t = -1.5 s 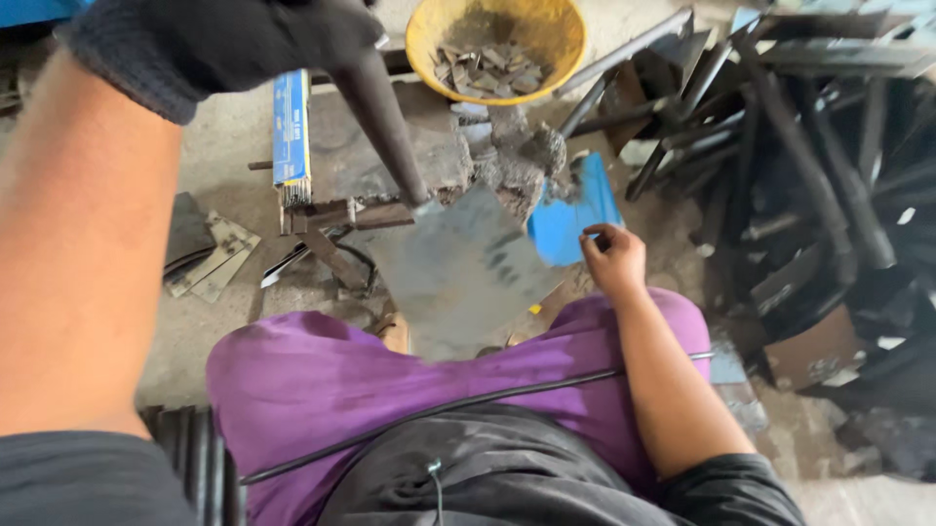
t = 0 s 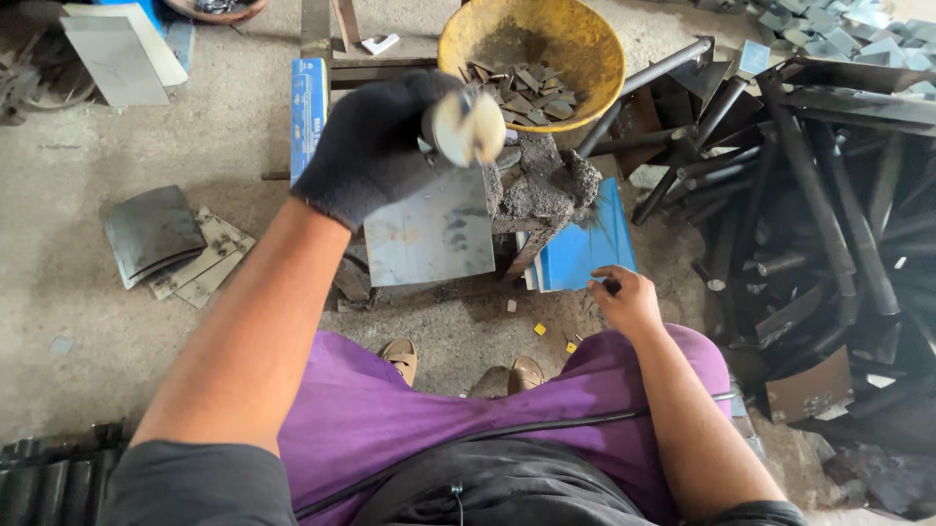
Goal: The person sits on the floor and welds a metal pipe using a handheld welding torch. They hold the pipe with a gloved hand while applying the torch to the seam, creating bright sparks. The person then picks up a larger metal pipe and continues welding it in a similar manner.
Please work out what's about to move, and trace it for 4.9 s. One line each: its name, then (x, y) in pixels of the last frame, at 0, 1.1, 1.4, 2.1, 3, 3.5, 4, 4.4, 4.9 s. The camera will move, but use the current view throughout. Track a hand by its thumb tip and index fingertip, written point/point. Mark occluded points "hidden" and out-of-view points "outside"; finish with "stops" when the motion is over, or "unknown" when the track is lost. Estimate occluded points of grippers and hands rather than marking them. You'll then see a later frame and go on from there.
steel pipe with welded square blade: (443, 146) (482, 146) stops
welding electrode holder with rod: hidden hidden hidden hidden hidden hidden (764, 351) (826, 250) (596, 268)
small flat metal piece: hidden hidden hidden (541, 71) (473, 268) (477, 262) (442, 251) (439, 235) hidden
left hand: (468, 145)/(462, 91) (404, 196)/(403, 205) (400, 201)/(399, 209) (393, 183)/(379, 198) (485, 275)/(484, 268) (476, 269)/(470, 262) (446, 264)/(443, 261) (441, 251)/(436, 247) (436, 203)/(430, 200)
right hand: (590, 286)/(595, 274) (539, 84)/(536, 70) (538, 91)/(533, 78) (545, 74)/(547, 68) (618, 310)/(625, 291) (729, 386)/(704, 396) (781, 359)/(763, 353) (877, 248)/(837, 237) (579, 264)/(594, 260)

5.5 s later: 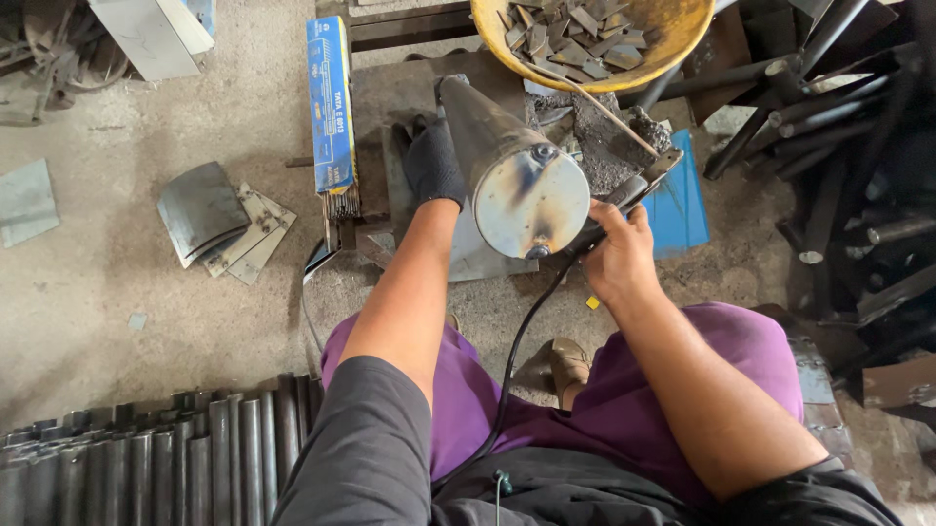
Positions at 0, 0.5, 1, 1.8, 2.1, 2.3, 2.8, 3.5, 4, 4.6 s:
steel pipe with welded square blade: (483, 131) (483, 131) (483, 131) (483, 131) (462, 154) (446, 155) (398, 153) (403, 151) (396, 156) (390, 160)
welding electrode holder with rod: (626, 196) (674, 183) (660, 192) (656, 214) (612, 230) (608, 233) (588, 240) (573, 242) stops
left hand: (439, 132)/(441, 125) (459, 136)/(453, 132) (439, 137)/(438, 131) (468, 159)/(469, 151) (461, 164)/(458, 157) (446, 157)/(440, 150) (448, 150)/(438, 146) (449, 148)/(438, 146) (446, 148)/(440, 149) (449, 156)/(431, 143)
right hand: (597, 205)/(611, 198) (619, 209)/(673, 185) (616, 242)/(672, 211) (648, 227)/(665, 182) (621, 223)/(612, 207) (614, 226)/(608, 214) (591, 237)/(591, 221) (574, 240)/(580, 223) (567, 246)/(574, 228) (559, 252)/(574, 229)

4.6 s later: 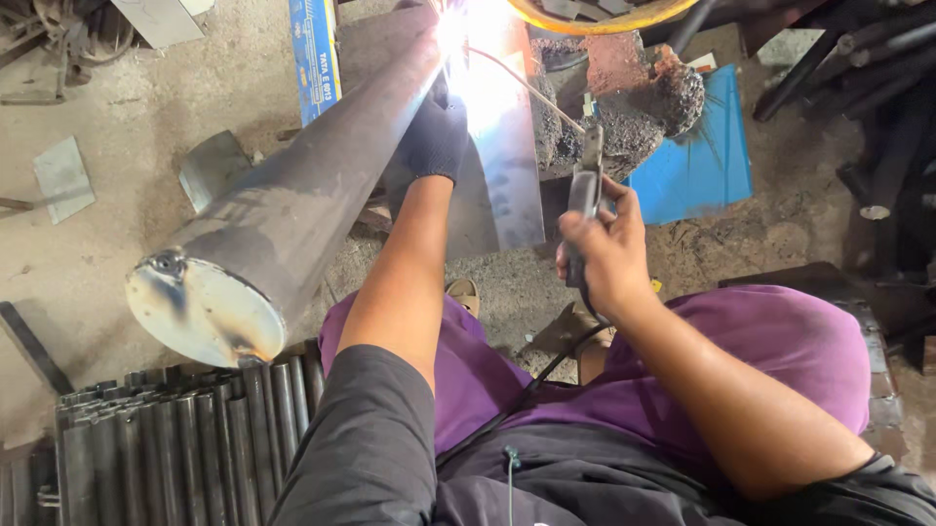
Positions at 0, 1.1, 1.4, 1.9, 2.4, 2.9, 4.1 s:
steel pipe with welded square blade: (360, 137) (357, 135) (356, 137) (351, 142) (353, 138) (352, 140) (403, 123)
welding electrode holder with rod: (584, 205) (574, 223) (573, 224) (571, 227) (568, 219) (570, 220) (631, 196)
small flat metal piece: (445, 83) hidden hidden hidden hidden hidden (462, 71)
right hand: (573, 217)/(593, 186) (582, 214)/(577, 212) (580, 214)/(574, 216) (576, 215)/(576, 205) (570, 216)/(574, 197) (576, 215)/(576, 202) (656, 177)/(626, 189)

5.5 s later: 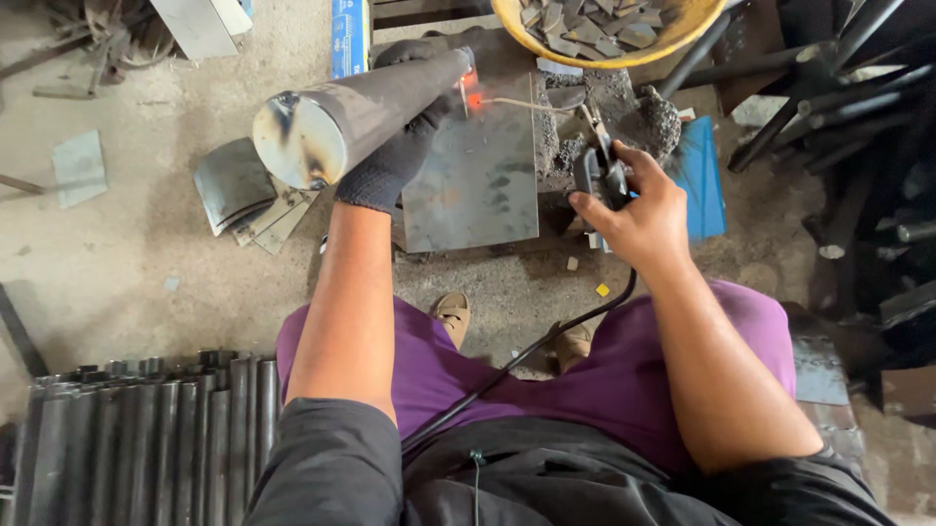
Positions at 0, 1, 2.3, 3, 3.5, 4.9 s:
welding electrode holder with rod: (605, 164) (594, 163) (586, 180) (585, 181) stops
left hand: (448, 102)/(432, 73) (449, 101)/(433, 102) (460, 98)/(442, 71) stops
right hand: (578, 198)/(621, 143) (574, 193)/(605, 153) (560, 215)/(598, 165) stops

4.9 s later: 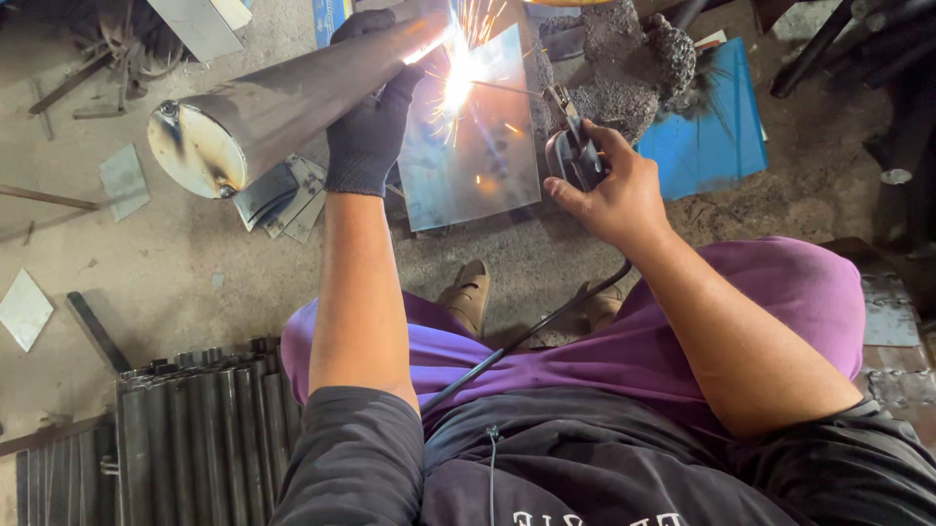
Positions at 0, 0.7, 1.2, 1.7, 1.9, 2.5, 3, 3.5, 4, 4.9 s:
steel pipe with welded square blade: (355, 70) (401, 50) outside stops
welding electrode holder with rod: (576, 143) (609, 103) (493, 190) (482, 173) (480, 171) (478, 165) (486, 156) (510, 146) (520, 127) (528, 124)
left hand: (423, 68)/(396, 33) (418, 102)/(388, 85) (469, 191)/(475, 206) (476, 188)/(476, 220) (478, 188)/(476, 219) (478, 184)/(473, 215) (442, 163)/(442, 179) stops
right hand: (550, 185)/(589, 124) (598, 151)/(620, 82) (518, 223)/(502, 183) (505, 207)/(490, 172) (502, 206)/(487, 170) (497, 198)/(490, 158) (506, 192)/(501, 151) (521, 178)/(524, 133) (530, 164)/(537, 120) (537, 162)/(545, 119)

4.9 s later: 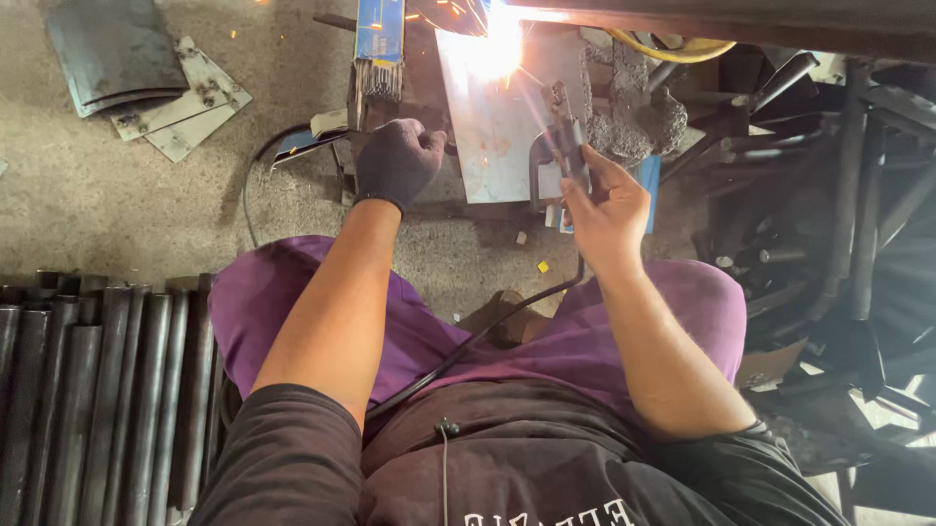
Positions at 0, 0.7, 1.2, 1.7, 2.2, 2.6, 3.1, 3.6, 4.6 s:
steel pipe with welded square blade: (622, 12) (622, 12) (622, 12) (622, 12) (622, 12) (622, 12) (622, 12) (558, 9) outside
welding electrode holder with rod: (569, 146) (537, 165) (538, 164) (525, 168) (530, 160) (533, 158) (531, 154) (681, 129) (704, 174)
small flat metal piece: (511, 47) (511, 47) (511, 47) (511, 47) (511, 47) (507, 45) (503, 43) (496, 41) (489, 49)
left hand: (436, 132)/(421, 147) (435, 134)/(417, 149) (430, 140)/(417, 150) (438, 172)/(419, 177) (440, 174)/(415, 176) (428, 180)/(412, 170) (421, 172)/(399, 167) (493, 79)/outside outside
right hand: (566, 183)/(581, 149) (540, 203)/(552, 164) (539, 205)/(552, 165) (540, 204)/(544, 173) (544, 194)/(547, 163) (546, 195)/(552, 162) (542, 191)/(550, 160) (677, 159)/(699, 124) (673, 216)/(721, 153)

